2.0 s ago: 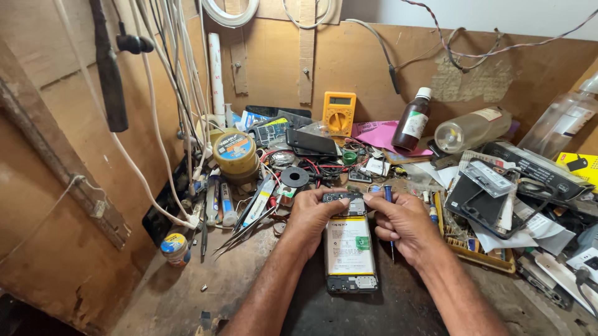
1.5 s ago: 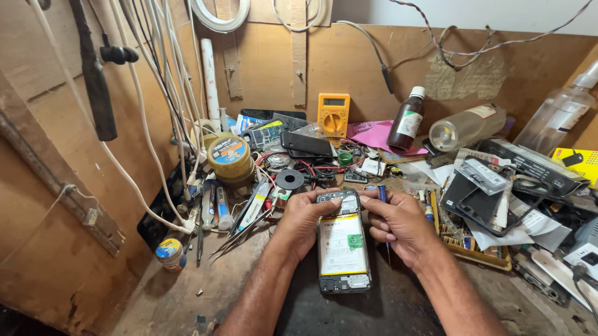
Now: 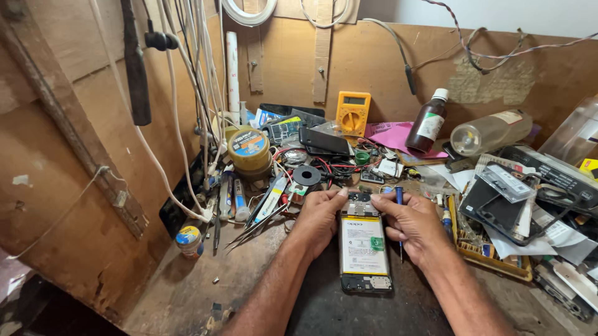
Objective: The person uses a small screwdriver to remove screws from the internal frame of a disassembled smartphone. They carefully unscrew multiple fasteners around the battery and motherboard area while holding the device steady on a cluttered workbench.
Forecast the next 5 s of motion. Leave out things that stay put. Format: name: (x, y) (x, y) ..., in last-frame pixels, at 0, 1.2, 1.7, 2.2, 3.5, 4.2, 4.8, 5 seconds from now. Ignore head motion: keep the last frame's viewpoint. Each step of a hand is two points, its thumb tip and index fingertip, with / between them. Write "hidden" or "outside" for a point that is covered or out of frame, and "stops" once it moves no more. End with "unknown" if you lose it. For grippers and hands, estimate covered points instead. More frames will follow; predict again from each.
small blue screwdriver: (400, 217) (434, 222) (417, 221) (416, 222) (419, 221) (402, 203) (397, 203) (403, 203)
left hand: (345, 192)/(360, 196) (359, 206)/(358, 193) (361, 208)/(360, 195) (362, 209)/(362, 196) (360, 204)/(364, 188) (362, 209)/(363, 194) stops
right hand: (378, 199)/(382, 200) (407, 208)/(409, 209) (391, 224)/(411, 229) (397, 221)/(414, 227) (402, 221)/(412, 224) (384, 190)/(385, 197) (377, 194)/(376, 196) (383, 194)/(380, 195)

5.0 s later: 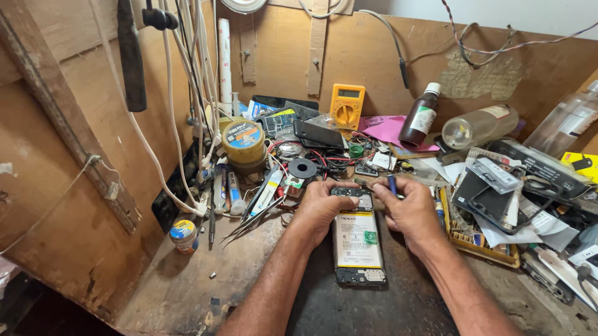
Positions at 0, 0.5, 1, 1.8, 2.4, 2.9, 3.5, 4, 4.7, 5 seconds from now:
small blue screwdriver: (395, 196) (396, 205) (394, 218) (393, 166) (393, 172) (392, 174) (392, 173) (389, 175) (384, 165) (386, 161)
right hand: (376, 187)/(373, 188) (374, 185)/(375, 197) (367, 208)/(370, 208) (394, 160)/(398, 157) (391, 168)/(405, 151) (389, 170)/(404, 152) (390, 171)/(405, 153) (383, 170)/(398, 154) (372, 158)/(389, 153) (371, 162)/(389, 147)

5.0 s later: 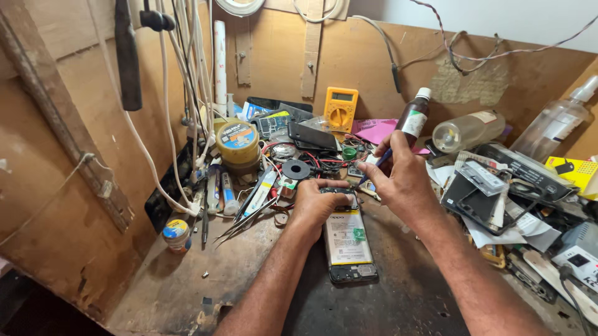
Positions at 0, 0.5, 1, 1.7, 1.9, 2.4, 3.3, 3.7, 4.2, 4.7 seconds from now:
small blue screwdriver: (378, 163) (374, 164) (377, 165) (375, 166) (375, 165) (376, 165) (375, 166) (394, 194) (411, 195) (429, 211)
left hand: (350, 200)/(349, 186) (351, 200)/(349, 186) (350, 200)/(349, 186) (352, 204)/(350, 188) (352, 204)/(351, 188) (351, 204)/(349, 185) (351, 203)/(348, 184) (350, 204)/(345, 183) (347, 210)/(345, 186) (353, 212)/(348, 193)
right hand: (363, 164)/(381, 150) (361, 170)/(372, 154) (360, 166)/(381, 154) (362, 172)/(374, 155) (360, 169)/(378, 155) (360, 171)/(381, 155) (358, 168)/(375, 155) (385, 188)/(407, 171) (412, 187)/(436, 173) (408, 206)/(418, 207)

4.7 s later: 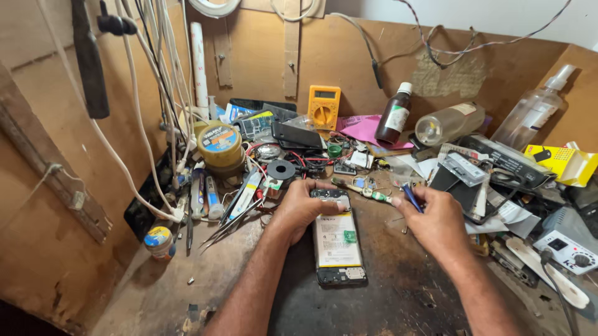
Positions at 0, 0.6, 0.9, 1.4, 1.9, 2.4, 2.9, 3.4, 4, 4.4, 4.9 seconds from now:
opened smartphone with exposed battery: (337, 237) (311, 218) (309, 230) (315, 236) (320, 235) stops
small blue screwdriver: (416, 204) (413, 217) (393, 216) (352, 192) (355, 190) (365, 199) (381, 206) (376, 210) (378, 212) (390, 211) (376, 214)
left hand: (342, 209)/(336, 191) (308, 184)/(309, 167) (314, 197)/(314, 180) (324, 207)/(323, 195) (328, 208)/(327, 196) (324, 185)/(324, 192) (308, 170)/(323, 184) (294, 167)/(317, 181) (321, 179)/(326, 188) (332, 203)/(331, 194) (331, 202)/(329, 191)
right hand: (396, 200)/(405, 201) (393, 210)/(402, 207) (376, 213)/(382, 212) (337, 194)/(350, 191) (344, 192)/(353, 188) (349, 198)/(360, 201) (363, 207)/(369, 201) (358, 214)/(367, 210) (365, 213)/(373, 209) (372, 213)/(377, 208) (358, 214)/(368, 210)

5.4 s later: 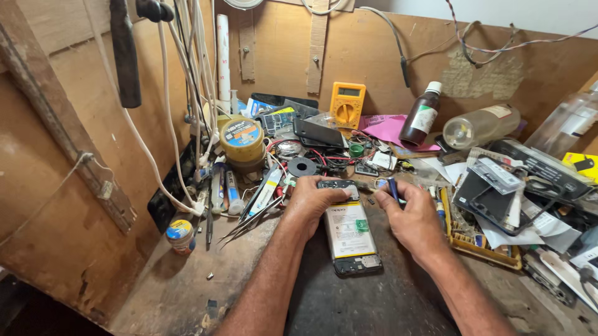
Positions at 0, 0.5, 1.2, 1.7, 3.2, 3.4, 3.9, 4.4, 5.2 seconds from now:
small blue screwdriver: (396, 198) (381, 196) (383, 198) (388, 198) (381, 205) (379, 204) (389, 204) (381, 205) (398, 185)
right hand: (378, 194)/(380, 198) (362, 195)/(360, 198) (360, 198)/(359, 195) (367, 199)/(365, 198) (360, 203)/(367, 200) (361, 202)/(368, 197) (372, 203)/(376, 201) (363, 202)/(369, 199) (394, 186)/(394, 179)

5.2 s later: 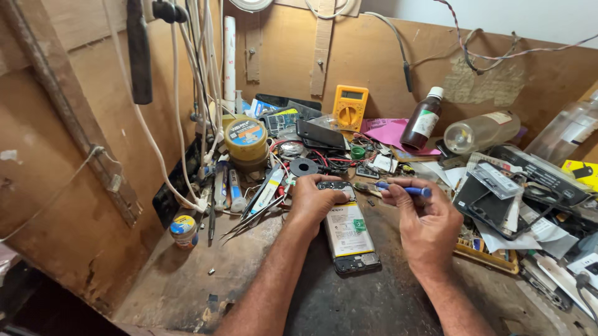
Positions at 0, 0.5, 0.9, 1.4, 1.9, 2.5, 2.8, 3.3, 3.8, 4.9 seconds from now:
small blue screwdriver: (398, 188) (392, 191) (386, 198) (384, 199) (384, 198) (386, 196) (400, 192) (404, 193) (385, 199) (367, 196)
right hand: (394, 188)/(395, 182) (391, 192)/(403, 176) (385, 197)/(397, 188) (382, 198)/(393, 189) (381, 197)/(393, 189) (387, 194)/(398, 188) (405, 187)/(417, 181) (411, 188)/(425, 180) (367, 197)/(371, 195) (358, 201)/(362, 196)

